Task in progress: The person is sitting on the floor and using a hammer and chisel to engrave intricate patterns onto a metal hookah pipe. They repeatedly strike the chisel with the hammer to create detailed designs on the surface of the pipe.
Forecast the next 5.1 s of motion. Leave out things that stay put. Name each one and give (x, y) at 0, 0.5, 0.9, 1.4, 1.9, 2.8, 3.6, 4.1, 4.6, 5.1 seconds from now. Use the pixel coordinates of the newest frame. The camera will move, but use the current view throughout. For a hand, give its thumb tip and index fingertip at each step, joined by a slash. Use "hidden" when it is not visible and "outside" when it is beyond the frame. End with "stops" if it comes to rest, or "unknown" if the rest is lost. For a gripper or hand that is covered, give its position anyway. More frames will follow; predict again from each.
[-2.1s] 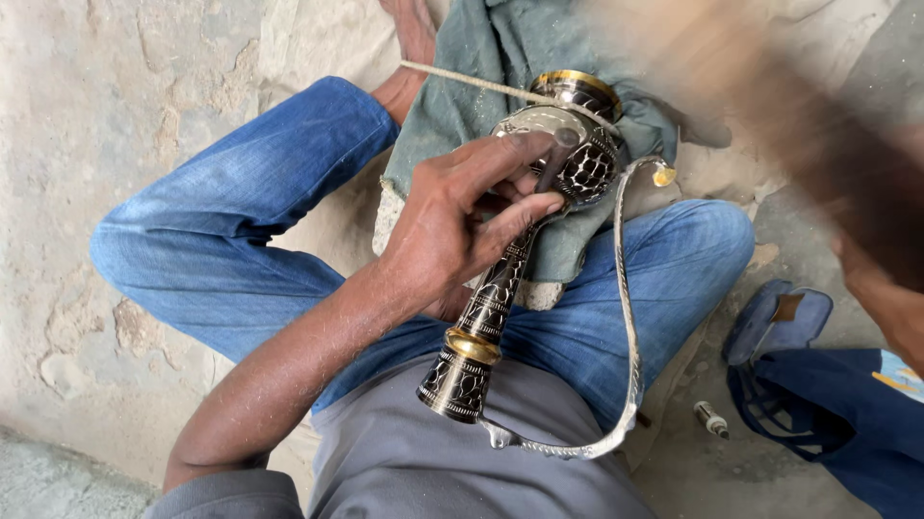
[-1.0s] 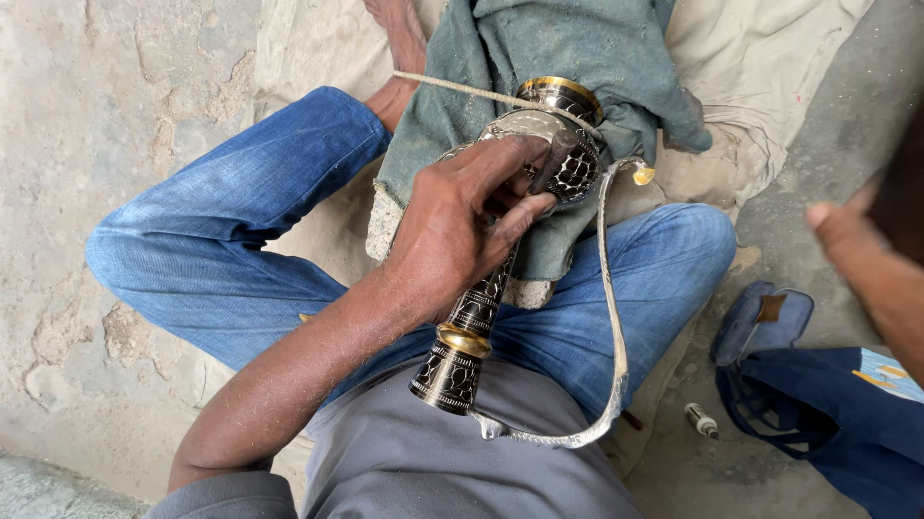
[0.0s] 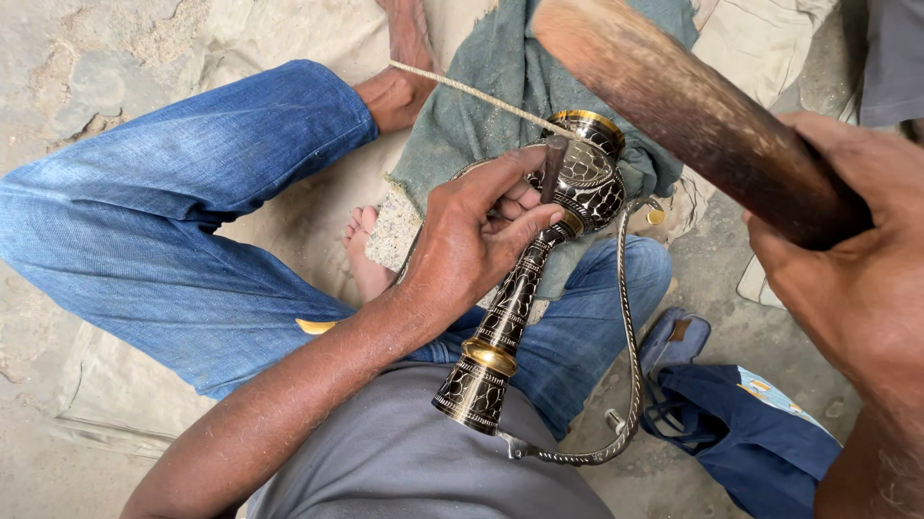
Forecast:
engraved black and silver metal ewer (hookah pipe): (534, 259) (534, 259) (534, 259) (534, 259) (534, 259) (512, 229) (543, 229) (534, 283) stops
small dark metal chisel: (553, 167) (563, 160) (557, 161) (558, 152) (558, 148) (610, 480) (337, 242) (214, 242) (550, 199) (601, 251)
wooden mallet stick: (700, 118) (851, 66) (850, 75) (677, 99) (705, 93) (556, 340) hidden hidden (488, 332) (608, 305)
left hand: (554, 222)/(547, 154) (568, 214)/(558, 145) (561, 214)/(551, 142) (559, 207)/(551, 138) (556, 205)/(552, 135) (559, 480)/(580, 448) (335, 281)/(379, 294) (256, 252)/(275, 245) (543, 238)/(554, 191) (579, 257)/(622, 238)
right hand: (754, 207)/(758, 144) (759, 122)/(759, 120) (758, 138)/(769, 135) (772, 184)/(754, 139) (791, 181)/(783, 128) (561, 350)/(589, 315) (541, 376)/(509, 336) (591, 331)/(582, 307) (514, 265)/(560, 225) (600, 326)/(649, 282)

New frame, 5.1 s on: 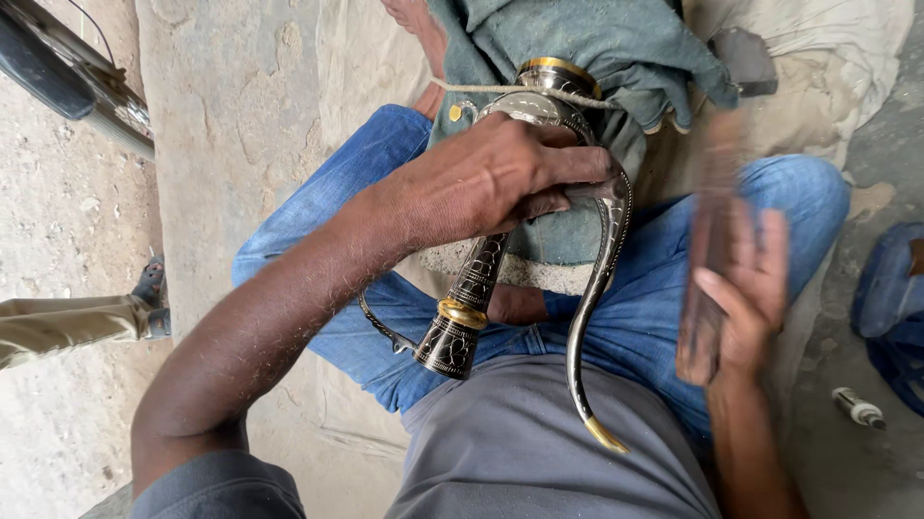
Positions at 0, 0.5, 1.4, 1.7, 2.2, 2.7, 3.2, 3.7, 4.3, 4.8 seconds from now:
small dark metal chisel: (595, 190) (607, 203) (621, 204) (626, 205) (633, 205) (635, 208) (624, 212) (622, 212) (618, 213) (529, 157)
wooden mallet stick: (710, 245) (745, 293) (699, 264) (811, 266) (712, 264) (789, 264) (711, 272) (814, 285) (782, 282) (776, 286)
left hand: (574, 205)/(612, 167) (566, 203)/(637, 177) (585, 199)/(641, 179) (592, 201)/(653, 185) (594, 198)/(669, 171) (606, 213)/(666, 184) (600, 214)/(647, 187) (593, 220)/(652, 194) (601, 211)/(658, 189) (552, 188)/(560, 114)
right hand: (699, 272)/(771, 200) (661, 333)/(706, 321) (673, 315)/(710, 308) (691, 310)/(729, 301) (692, 318)/(729, 314) (704, 318)/(744, 312) (692, 324)/(736, 321) (694, 317)/(730, 326) (693, 319)/(723, 329) (723, 300)/(745, 281)

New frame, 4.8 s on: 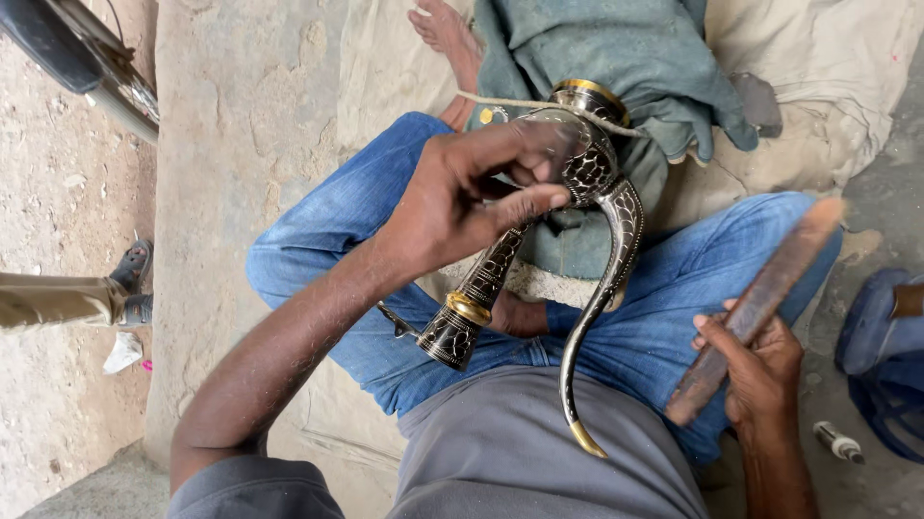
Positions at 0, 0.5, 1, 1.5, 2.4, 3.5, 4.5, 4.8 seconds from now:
small dark metal chisel: (549, 167) (560, 166) (570, 182) (572, 170) (573, 175) (581, 173) stops
wooden mallet stick: (755, 310) (822, 307) (763, 234) (800, 167) (782, 185) (836, 162) (736, 201) (765, 171)
left hand: (567, 197)/(581, 131) (551, 200)/(559, 159) (557, 213)/(567, 167) (559, 206)/(573, 152) (558, 208)/(572, 159) (564, 208)/(580, 157) stops
right hand: (706, 321)/(727, 304) (747, 341)/(790, 290) (774, 310)/(811, 262) (780, 267)/(823, 207) (787, 282)/(821, 234) (787, 271)/(823, 230) (797, 270)/(825, 214) (794, 259)/(835, 208)

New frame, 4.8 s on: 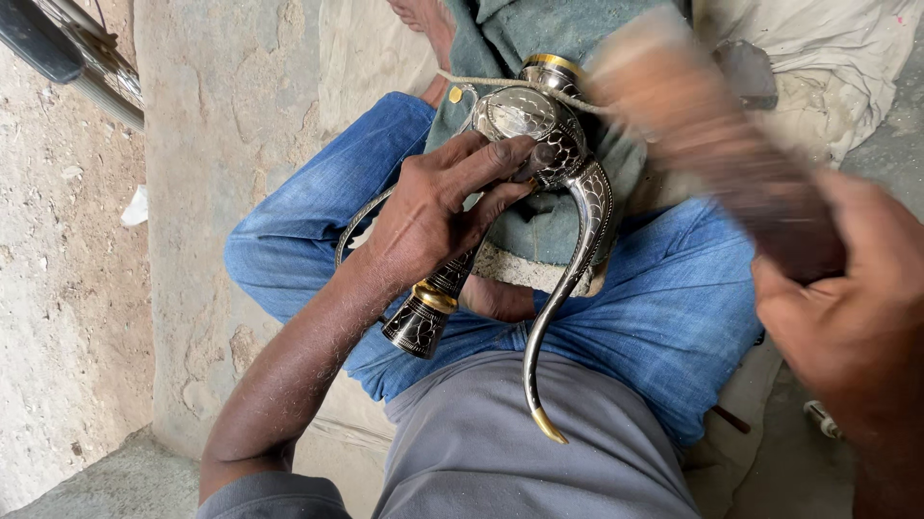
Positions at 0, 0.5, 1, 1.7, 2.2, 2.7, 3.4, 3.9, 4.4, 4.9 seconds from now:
small dark metal chisel: (537, 159) (543, 155) (536, 171) (550, 171) (535, 192) (555, 197) (508, 123) (519, 123) (528, 121) (531, 116)
wooden mallet stick: (722, 151) (694, 166) (680, 203) (706, 211) (664, 231) (693, 212) (852, 207) outside outside (844, 64)
left hand: (523, 194)/(534, 142) (525, 193)/(539, 137) (528, 194)/(545, 134) (536, 204)/(542, 163) (527, 212)/(543, 176) (531, 215)/(547, 179) (508, 170)/(508, 129) (521, 166)/(522, 110) (526, 162)/(528, 100) (528, 158)/(527, 90)
right hand: (751, 243)/(791, 189) (769, 268)/(777, 233) (760, 269)/(783, 205) (749, 280)/(782, 239) (761, 281)/(779, 248) (762, 294)/(782, 246) (756, 296)/(801, 255) (863, 247)/(890, 198) (904, 156)/(912, 152) outside

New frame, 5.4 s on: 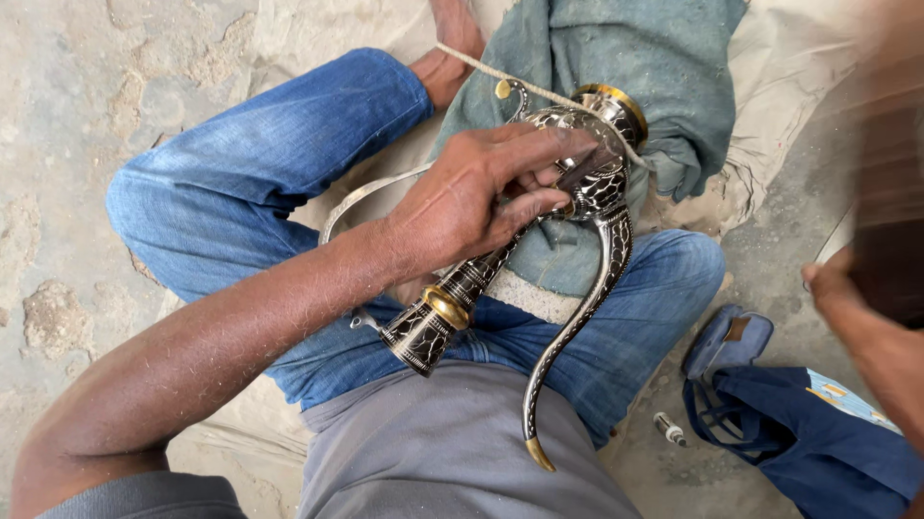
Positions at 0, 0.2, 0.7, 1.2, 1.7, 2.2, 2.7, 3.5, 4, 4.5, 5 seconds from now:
small dark metal chisel: (582, 167) (583, 167) (584, 132) (561, 136) (558, 121) (572, 121) (571, 118) (587, 145) (595, 164) stops
wooden mallet stick: (888, 173) (899, 261) (897, 251) (809, 142) (857, 43) (818, 75) (849, 55) outside (855, 166) (797, 195) (793, 208)
left hand: (566, 201)/(591, 137) (567, 200)/(597, 141) (562, 185)/(582, 111) (553, 185)/(568, 118) (555, 177)/(562, 103) (561, 175)/(574, 104) (563, 174)/(571, 107) (572, 188)/(591, 124) (574, 200)/(603, 143) (570, 199)/(602, 136) (573, 198)/(604, 131)
right hand: (817, 284)/(822, 260) (817, 274)/(811, 286) (823, 281)/(839, 269) (816, 251)/(833, 245) (851, 216)/(859, 249) (862, 195)/(870, 219) (795, 182)/(825, 202) (884, 208)/(871, 242) (823, 287)/(864, 234) (834, 294)/(854, 248) (817, 277)/(836, 252)

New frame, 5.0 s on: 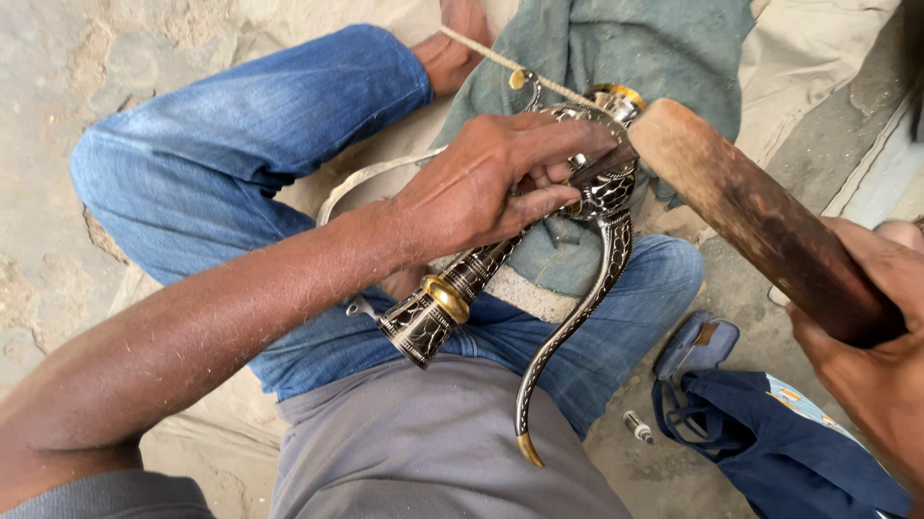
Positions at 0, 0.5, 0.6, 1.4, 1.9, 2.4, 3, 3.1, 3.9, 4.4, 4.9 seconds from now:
engraved black and silver metal ewer (hookah pipe): (505, 248) (505, 248) (505, 248) (505, 248) (505, 248) (505, 248) (505, 248) (505, 248) (590, 261) (595, 269) (595, 269)
small dark metal chisel: (602, 163) (607, 166) (606, 167) (605, 166) (613, 169) (606, 165) (444, 95) (361, 103) (523, 373) (538, 274) (648, 241)
wooden mallet stick: (768, 223) (785, 205) (834, 200) (794, 171) (883, 278) (784, 201) (739, 263) (665, 309) hidden hidden (613, 303)
left hand: (574, 199)/(610, 135) (582, 201)/(612, 141) (581, 204)/(610, 148) (573, 201)/(612, 144) (577, 202)/(615, 146) (584, 200)/(608, 145) (465, 157)/(442, 94) (392, 150)/(360, 105) (561, 360)/(549, 341) (579, 339)/(573, 302) (604, 260)/(626, 230)
right hand: (785, 289)/(803, 267) (776, 299)/(808, 251) (785, 308)/(811, 266) (790, 280)/(795, 260) (812, 273)/(817, 296) (790, 275)/(800, 254) (687, 307)/(726, 278) (636, 321)/(670, 268) (574, 347)/(563, 320) (535, 268)/(570, 234) (612, 287)/(620, 248)

